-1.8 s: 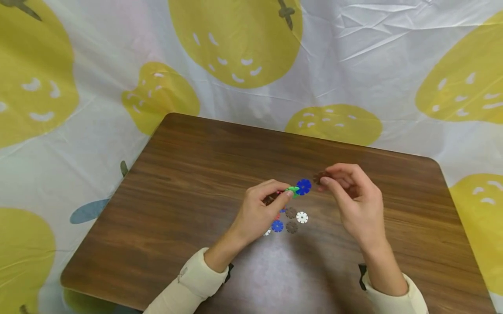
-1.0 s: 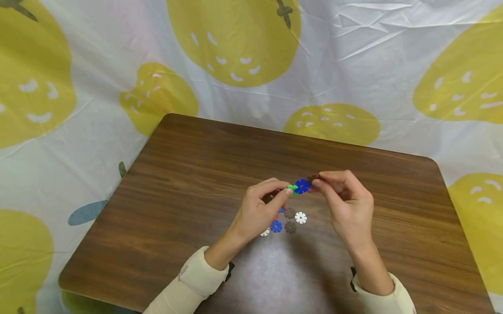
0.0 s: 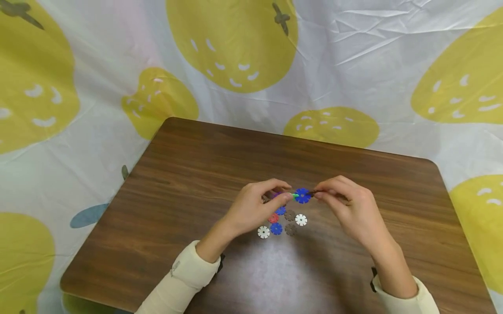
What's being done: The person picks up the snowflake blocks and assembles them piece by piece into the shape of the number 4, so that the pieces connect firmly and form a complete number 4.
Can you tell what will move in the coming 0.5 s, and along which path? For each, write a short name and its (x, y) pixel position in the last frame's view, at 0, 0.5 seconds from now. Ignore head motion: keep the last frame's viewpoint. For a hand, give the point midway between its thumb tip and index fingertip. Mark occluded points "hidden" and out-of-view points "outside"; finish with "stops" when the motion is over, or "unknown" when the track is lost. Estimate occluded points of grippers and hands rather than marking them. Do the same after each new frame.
multicolored snowflake block assembly: (286, 195) (281, 184)
left hand: (291, 191) (253, 162)

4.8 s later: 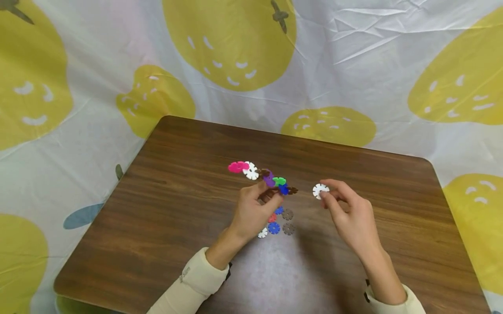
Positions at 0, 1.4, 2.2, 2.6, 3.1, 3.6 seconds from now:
multicolored snowflake block assembly: (266, 178) (281, 181) (273, 177) (264, 173) (264, 175) (267, 175)
white snowflake block: (320, 191) (302, 184) (290, 183) (283, 180) (284, 182) (287, 184)
left hand: (285, 191) (293, 192) (282, 190) (276, 186) (276, 188) (279, 189)
right hand: (320, 187) (302, 184) (308, 180) (307, 186) (292, 188) (284, 198)

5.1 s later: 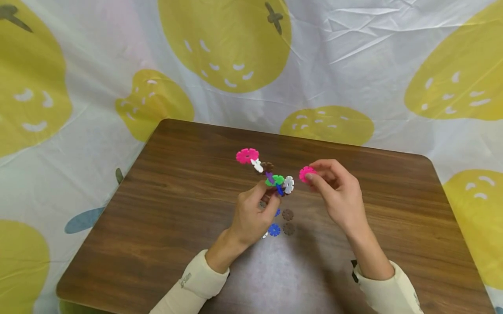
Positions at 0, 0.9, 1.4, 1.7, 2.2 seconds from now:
multicolored snowflake block assembly: (269, 174) (281, 176) (279, 176) (279, 173) (274, 172)
white snowflake block: (288, 184) (297, 190) (297, 190) (295, 189) (294, 187)
left hand: (280, 190) (288, 194) (290, 194) (288, 192) (287, 187)

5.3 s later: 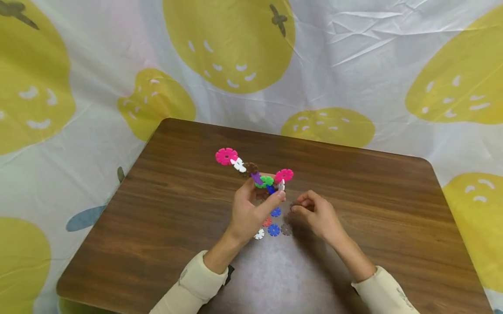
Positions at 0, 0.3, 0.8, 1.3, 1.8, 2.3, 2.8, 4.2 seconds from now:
multicolored snowflake block assembly: hidden (259, 178) (263, 180) (275, 186) (281, 188) (282, 188) (279, 185) (260, 183)
white snowflake block: hidden (283, 186) (285, 187) (295, 194) (300, 196) (300, 196) (298, 192) hidden
pink snowflake block: hidden (286, 176) (289, 178) (299, 184) (304, 186) (303, 185) (301, 184) (281, 182)
brown snowflake block: hidden (301, 196) (322, 184) (327, 174) (319, 173) (311, 173) (309, 173) (289, 174)

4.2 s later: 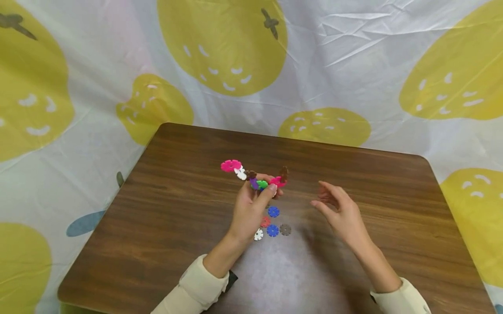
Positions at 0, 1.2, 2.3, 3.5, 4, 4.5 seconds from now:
multicolored snowflake block assembly: (256, 183) (259, 184) (265, 184) (271, 188) (268, 187) (267, 189)
pink snowflake block: (277, 182) (280, 183) (286, 186) (291, 195) stops
brown snowflake block: (284, 174) (287, 174) (294, 178) (302, 188) (299, 187) (298, 187)
brown snowflake block: (285, 229) (285, 230) (305, 198) (312, 180) (302, 180) (297, 180)
left hand: (278, 183) (280, 183) (284, 186) (293, 192) stops
right hand: (314, 191) (286, 227) (306, 195) (318, 177) (311, 179) (306, 178)

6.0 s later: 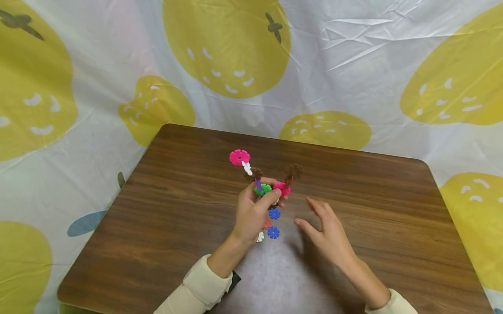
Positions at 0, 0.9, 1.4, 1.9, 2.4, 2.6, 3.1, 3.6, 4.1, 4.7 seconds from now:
multicolored snowflake block assembly: (260, 186) (260, 187) (259, 187) (256, 190) (259, 193) (259, 195) (262, 202) (265, 200) stops
pink snowflake block: (282, 188) (282, 189) (282, 190) (280, 191) (284, 195) (284, 197) (284, 200) stops
brown snowflake block: (289, 178) (289, 180) (289, 180) (285, 181) (289, 185) (289, 187) (289, 195) (292, 194) stops
brown snowflake block: (294, 170) (295, 171) (294, 171) (290, 174) (295, 178) (294, 181) (298, 191) (300, 191) stops
blue snowflake block: (273, 232) (273, 232) (273, 232) (280, 233) (301, 209) (306, 206) (321, 194) (326, 181) (315, 175) (307, 175)
left hand: (282, 187) (282, 187) (281, 188) (279, 189) (285, 189) (289, 190) (294, 195) (296, 195) stops
right hand: (302, 207) (284, 225) (273, 227) (279, 230) (296, 209) (301, 205) (313, 193) (321, 175) (315, 171) (307, 173)

